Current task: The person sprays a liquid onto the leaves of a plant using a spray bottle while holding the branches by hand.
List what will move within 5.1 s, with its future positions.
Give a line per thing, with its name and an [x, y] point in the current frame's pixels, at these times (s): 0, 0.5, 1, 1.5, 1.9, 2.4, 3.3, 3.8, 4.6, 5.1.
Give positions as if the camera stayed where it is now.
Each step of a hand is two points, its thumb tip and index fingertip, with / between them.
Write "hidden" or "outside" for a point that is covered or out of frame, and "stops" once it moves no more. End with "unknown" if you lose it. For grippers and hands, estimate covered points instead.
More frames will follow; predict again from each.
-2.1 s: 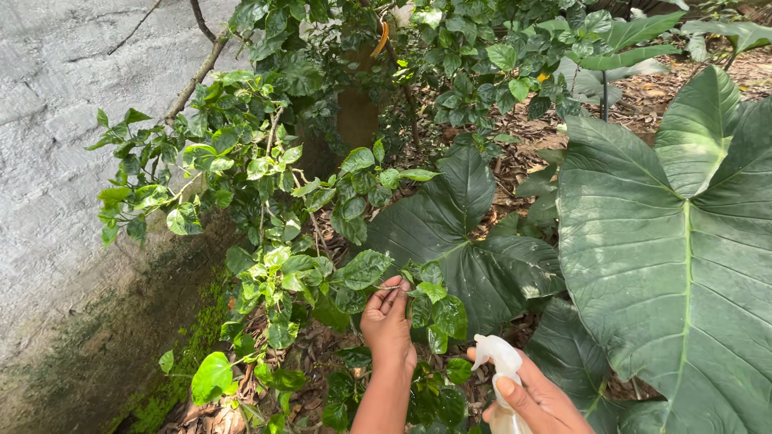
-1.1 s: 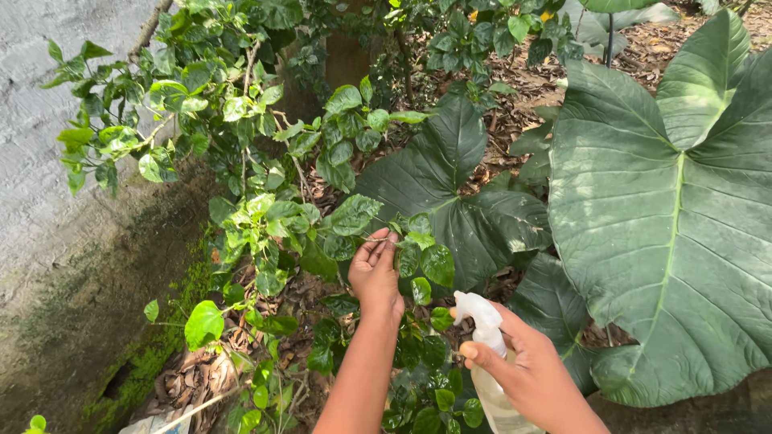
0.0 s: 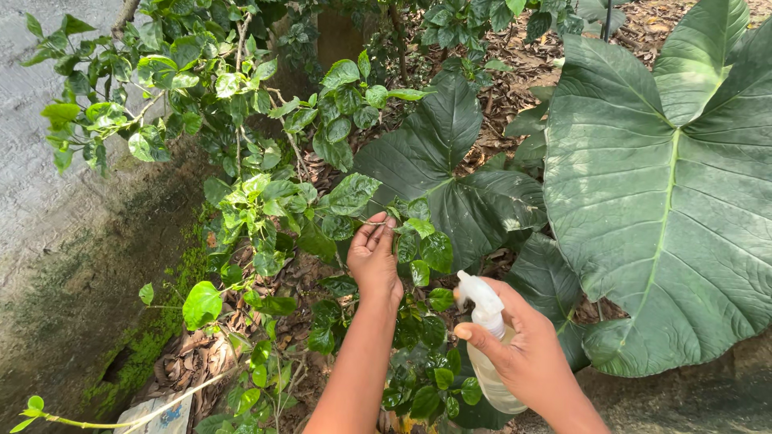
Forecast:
translucent white spray bottle: [492, 350] [484, 346] [477, 344] [475, 344] [478, 339] [484, 335] [477, 363] [473, 362] [485, 356] [482, 356]
leafy shrub branch: [393, 223] [392, 224] [389, 223] [390, 226] [390, 226] [395, 228] [390, 233] [389, 235] [383, 238] [370, 238]
left hand: [391, 223]/[382, 215] [390, 224]/[381, 217] [386, 224]/[377, 217] [385, 227]/[376, 218] [387, 227]/[378, 219] [391, 230]/[382, 222] [393, 239]/[388, 220] [391, 240]/[386, 221] [392, 250]/[382, 223] [363, 239]/[371, 227]
right hand: [457, 329]/[465, 285] [449, 326]/[456, 281] [441, 324]/[448, 276] [442, 323]/[449, 278] [444, 321]/[453, 282] [452, 316]/[466, 269] [439, 345]/[443, 311] [443, 347]/[441, 308] [448, 327]/[455, 293] [448, 327]/[455, 309]

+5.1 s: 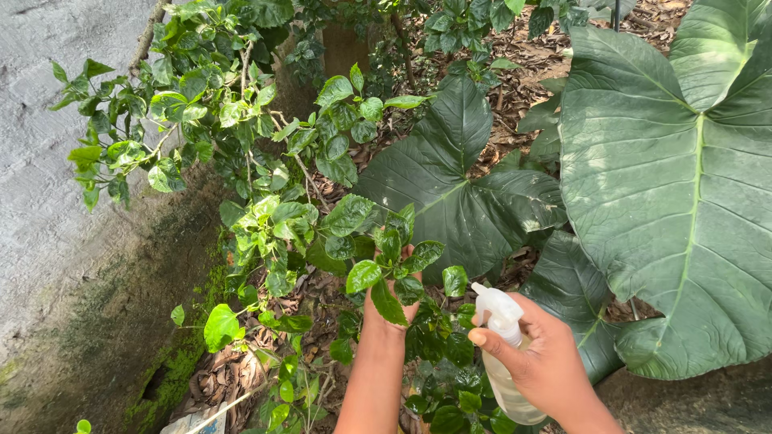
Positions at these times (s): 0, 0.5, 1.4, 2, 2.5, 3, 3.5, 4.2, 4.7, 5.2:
translucent white spray bottle: [508, 362] [496, 370] [494, 364] [511, 325] [518, 327] [517, 325] [532, 310] [543, 316] [553, 300] [518, 287]
leafy shrub branch: [387, 247] [388, 247] [389, 248] [400, 260] [403, 262] [406, 265] [406, 263] [413, 257] [406, 245] [395, 243]
left hand: [381, 249]/[388, 237] [386, 257]/[388, 245] [386, 256]/[392, 251] [399, 267]/[398, 255] [396, 276]/[399, 260] [408, 273]/[403, 265] [399, 279]/[400, 264] [411, 268]/[413, 254] [399, 261]/[400, 244] [363, 268]/[356, 263]
right hand: [471, 334]/[477, 315] [457, 362]/[460, 320] [455, 358]/[458, 315] [468, 319]/[465, 275] [475, 335]/[470, 300] [472, 336]/[469, 294] [487, 312]/[475, 269] [491, 315]/[495, 292] [510, 299]/[503, 257] [479, 292]/[474, 249]

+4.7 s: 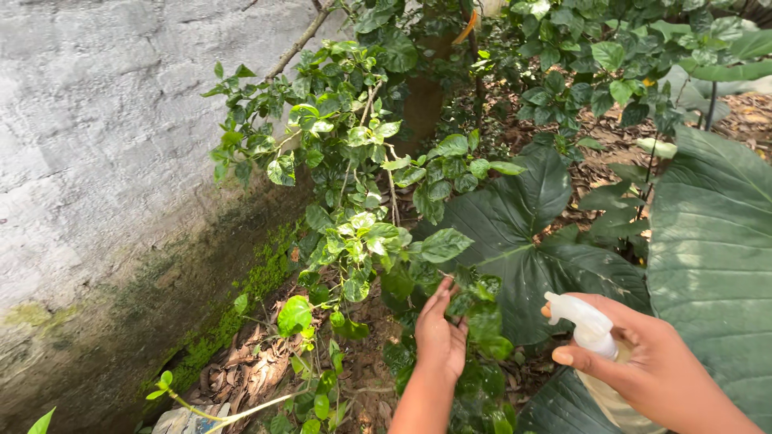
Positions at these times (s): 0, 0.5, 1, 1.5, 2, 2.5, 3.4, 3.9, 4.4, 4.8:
translucent white spray bottle: [607, 368] [573, 345] [554, 345] [559, 330] [544, 290] [513, 294] [540, 330] [542, 331] [547, 331] [561, 335]
leafy shrub branch: [456, 280] [449, 275] [449, 275] [436, 237] [434, 222] [443, 220] [442, 216] [446, 207] stops
left hand: [444, 294]/[447, 278] [412, 291]/[403, 286] [399, 241]/[397, 244] [422, 233]/[422, 229] [420, 233]/[425, 224] [422, 240]/[425, 229] [426, 233]/[431, 224] [431, 227]/[437, 220] stops
right hand: [562, 356]/[560, 313] [533, 341]/[532, 299] [516, 337]/[519, 300] [526, 323]/[531, 290] [520, 301]/[520, 274] [486, 301]/[495, 276] [533, 332]/[517, 306] unknown

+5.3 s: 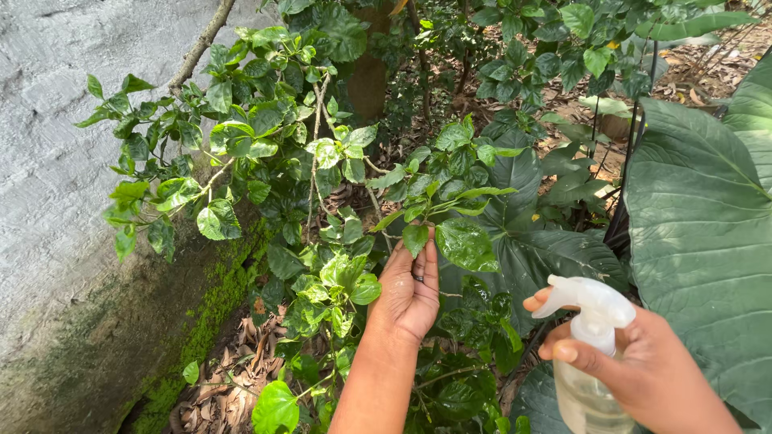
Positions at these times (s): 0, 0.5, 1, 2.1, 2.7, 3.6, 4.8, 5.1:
translucent white spray bottle: [594, 358] [616, 340] [624, 322] [585, 341] [591, 340] [541, 331] [557, 332] [554, 327]
leafy shrub branch: [429, 227] [430, 229] [434, 234] [450, 250] [453, 252] [457, 248] [461, 250] [463, 251]
left hand: [410, 237]/[415, 231] [410, 241]/[414, 234] [414, 248]/[419, 238] [437, 266]/[432, 243] [439, 269]/[432, 247] [437, 268]/[436, 256] [446, 259]/[438, 249] [445, 260]/[439, 250]
right hand: [557, 345]/[550, 305] [586, 320]/[574, 282] [580, 305]/[575, 280] [527, 346]/[526, 305] [529, 342]/[531, 301] [492, 353]/[503, 304] [491, 324]/[487, 279] [495, 321]/[499, 299]

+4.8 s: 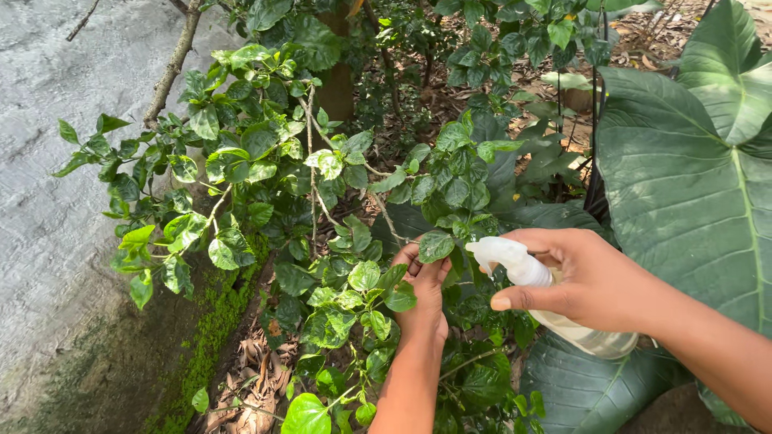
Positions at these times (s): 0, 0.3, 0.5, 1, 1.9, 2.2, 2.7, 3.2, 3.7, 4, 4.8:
translucent white spray bottle: [558, 301] [555, 297] [561, 299] [569, 298] [574, 275] [580, 272] [597, 264] [590, 287] [596, 314] [599, 324] [625, 307]
leafy shrub branch: [454, 239] [455, 240] [456, 241] [451, 244] [447, 247] [443, 254] [439, 256] [420, 283] [415, 290] [417, 292] [418, 284]
left hand: [440, 250]/[431, 241] [439, 251]/[431, 242] [438, 252]/[429, 242] [436, 252]/[426, 243] [440, 255]/[428, 242] [443, 261]/[430, 237] [435, 259]/[425, 237] [396, 293]/[416, 277] [401, 284]/[413, 278] [404, 283]/[412, 279] [405, 279]/[417, 276]
right hand: [495, 305]/[484, 262] [498, 300]/[498, 279] [500, 302]/[485, 266] [507, 302]/[494, 279] [508, 271]/[505, 249] [518, 272]/[513, 249] [534, 270]/[523, 229] [534, 303]/[522, 254] [539, 330]/[512, 279] [537, 347]/[524, 304] [563, 318]/[543, 270]

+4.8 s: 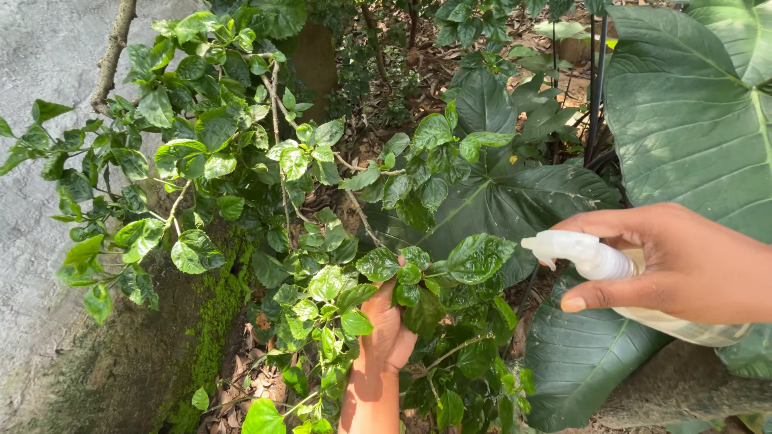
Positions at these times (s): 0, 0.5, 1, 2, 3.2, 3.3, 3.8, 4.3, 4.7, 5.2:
translucent white spray bottle: [639, 289] [634, 277] [644, 270] [626, 287] [609, 310] [610, 312] [606, 329] [570, 312] [546, 309] [558, 308]
leafy shrub branch: [413, 271] [418, 262] [421, 262] [427, 261] [429, 260] [430, 261] [423, 267] [406, 275] [409, 303] [409, 303]
left hand: [398, 267]/[410, 262] [405, 257]/[415, 252] [405, 257]/[415, 255] [410, 260]/[418, 251] [415, 262]/[427, 255] [416, 263]/[426, 255] [410, 267]/[420, 259] [389, 304]/[394, 296] [425, 386]/[419, 352] [334, 288]/[336, 286]
right hand: [569, 305]/[547, 251] [563, 287]/[547, 242] [565, 276]/[555, 234] [554, 306]/[550, 275] [530, 336]/[533, 290] [532, 338]/[535, 289] [535, 349]/[518, 293] [516, 341]/[498, 288] [497, 336]/[480, 284] [511, 335]/[494, 285]

